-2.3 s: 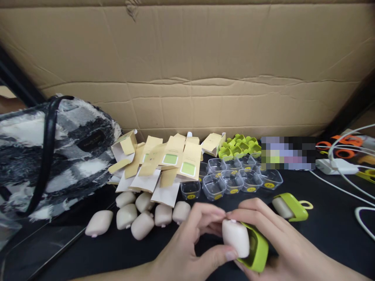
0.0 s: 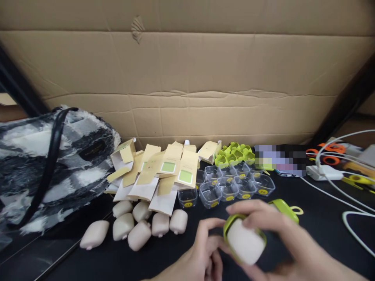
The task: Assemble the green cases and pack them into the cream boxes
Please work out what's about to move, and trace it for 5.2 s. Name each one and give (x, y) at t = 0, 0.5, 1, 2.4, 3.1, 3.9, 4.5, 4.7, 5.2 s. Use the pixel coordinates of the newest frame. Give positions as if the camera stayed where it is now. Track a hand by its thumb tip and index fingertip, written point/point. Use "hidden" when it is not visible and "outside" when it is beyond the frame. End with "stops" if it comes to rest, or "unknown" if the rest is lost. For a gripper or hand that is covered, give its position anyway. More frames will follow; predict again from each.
green case shell with loop: (236, 226) (303, 189) (290, 195) stops
pale pink roller: (246, 242) (288, 186) (279, 192) stops
green case shell with loop: hidden hidden (244, 154) (242, 222) (241, 250) (219, 234) (206, 224) stops
pale pink roller: (179, 221) (182, 223) (225, 244) (212, 222) (222, 240) (211, 223) (207, 241) (209, 242) (206, 231)
left hand: (237, 273)/(225, 231) (170, 232)/(184, 210) (231, 272)/(230, 233) (219, 221)/(212, 217) (234, 254)/(219, 238) (216, 223)/(218, 224) (231, 259)/(217, 227) (230, 258)/(217, 229) (207, 221)/(213, 224)
right hand: (243, 245)/(241, 227) (294, 190)/(285, 180) (237, 160)/(239, 160) (234, 232)/(235, 209) (225, 252)/(214, 229) (225, 244)/(218, 223) (229, 245)/(219, 254) (232, 246)/(223, 260) (227, 244)/(213, 223)

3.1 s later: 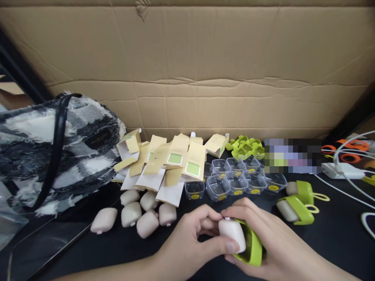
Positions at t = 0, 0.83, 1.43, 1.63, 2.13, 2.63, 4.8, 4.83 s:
green case shell with loop: (250, 244) (229, 228) (214, 217) (215, 219) (216, 216) (213, 226) (271, 208) (271, 208)
pale pink roller: (232, 234) (221, 216) (215, 233) (218, 235) (214, 223) (216, 219) (260, 207) (260, 207)
pale pink roller: (167, 214) (167, 214) (167, 214) (167, 214) (167, 214) (167, 214) (206, 241) (205, 242)
left hand: (244, 248)/(227, 231) (227, 217)/(226, 218) (241, 252)/(225, 220) (239, 251)/(225, 222) (216, 214)/(220, 217) (227, 227)/(219, 212) (194, 244)/(197, 240) (194, 244)/(197, 240)
right hand: (232, 244)/(223, 222) (234, 237)/(228, 217) (239, 239)/(229, 248) (241, 240)/(233, 254) (235, 237)/(223, 216) (230, 230)/(221, 213) (234, 137)/(236, 133) (233, 137)/(234, 133)

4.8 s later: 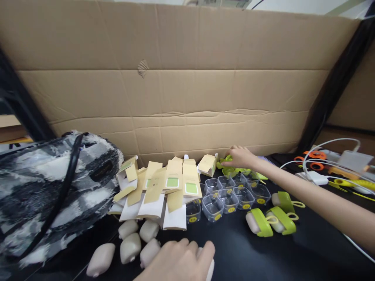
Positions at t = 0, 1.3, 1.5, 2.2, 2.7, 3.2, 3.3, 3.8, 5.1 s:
green case shell with loop: (227, 161) (232, 247) (232, 247) (240, 256) (212, 235) (209, 235) (209, 235) (208, 235) (234, 228)
pale pink roller: (207, 265) (218, 243) (219, 243) (232, 248) (214, 239) (213, 254) (214, 255) (214, 255) (237, 229)
left hand: (197, 271)/(200, 267) (222, 236)/(216, 241) (225, 242)/(218, 241) (224, 235)/(222, 235) (223, 237)/(221, 233) (235, 268)/(219, 245) (236, 268)/(219, 247) (235, 271)/(220, 247) (191, 269)/(203, 248)
right hand: (222, 157)/(222, 153) (233, 255)/(229, 240) (234, 257)/(225, 233) (230, 258)/(232, 242) (231, 254)/(223, 244) (235, 256)/(232, 269) (237, 254)/(232, 270) (236, 258)/(233, 273) (247, 245)/(232, 225)

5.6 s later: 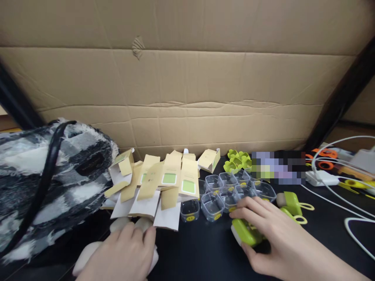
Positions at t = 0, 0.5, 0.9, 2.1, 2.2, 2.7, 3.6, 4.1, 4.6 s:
green case shell with loop: (247, 230) (235, 231) (236, 221) stops
pale pink roller: (236, 233) (225, 232) (229, 229) stops
green case shell with loop: hidden hidden (236, 163) (249, 228) (246, 233) (233, 262) outside (225, 277) (212, 252)
pale pink roller: hidden hidden (220, 265) (210, 241) (209, 238) (206, 241) (231, 275) (211, 260) (205, 262)
right hand: (250, 237)/(231, 225) (244, 234)/(230, 223) (231, 168)/(233, 167) (250, 225)/(228, 220) unknown

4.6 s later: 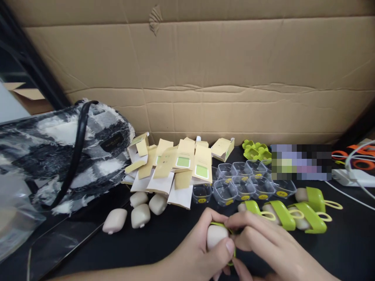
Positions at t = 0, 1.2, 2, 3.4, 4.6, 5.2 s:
green case shell with loop: (223, 230) (224, 230) (224, 233) (236, 224) (229, 220) (229, 220)
pale pink roller: (217, 237) (223, 240) (223, 237) (221, 220) (216, 218) hidden
cream white roller: (140, 215) (140, 215) (140, 215) (142, 215) hidden (248, 280)
left hand: (236, 237)/(228, 232) (253, 269)/(232, 220) (238, 246)/(223, 231) (135, 216)/(145, 198) (143, 241)/(160, 223) outside/(272, 272)
right hand: (238, 246)/(233, 254) (247, 245)/(235, 241) (245, 242)/(237, 236) (237, 233)/(219, 213) (248, 152)/(251, 147) (241, 140)/(241, 136)

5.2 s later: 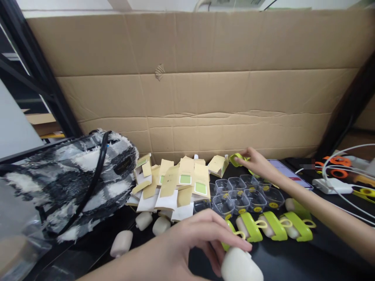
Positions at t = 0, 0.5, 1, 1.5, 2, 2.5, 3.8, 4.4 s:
green case shell with loop: (237, 160) (254, 198) (248, 244) (255, 250) (266, 271) (257, 269) (229, 243) (230, 247)
cream white roller: (241, 267) (218, 209) (225, 223) (231, 230) (239, 247) (243, 239) (231, 257) (234, 258)
left hand: outside/(259, 261) (219, 213)/(215, 203) (229, 232)/(215, 225) (236, 244)/(226, 233) (245, 269)/(231, 230) (241, 230)/(243, 229) (255, 280)/(238, 242) (259, 274)/(240, 250)
right hand: (234, 157)/(234, 153) (252, 206)/(238, 186) (233, 251)/(232, 218) (237, 258)/(231, 211) (237, 274)/(235, 236) (234, 262)/(250, 233) unknown

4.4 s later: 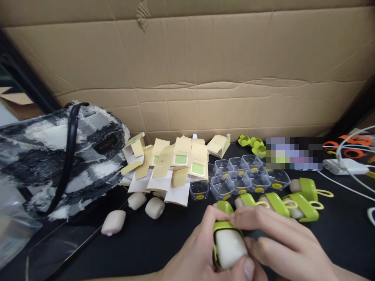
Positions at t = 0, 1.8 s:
green case shell with loop: (226, 228) (205, 209)
left hand: (260, 266)/(237, 234) (112, 212)/(131, 211)
right hand: (246, 245)/(252, 269) (235, 145)/(235, 144)

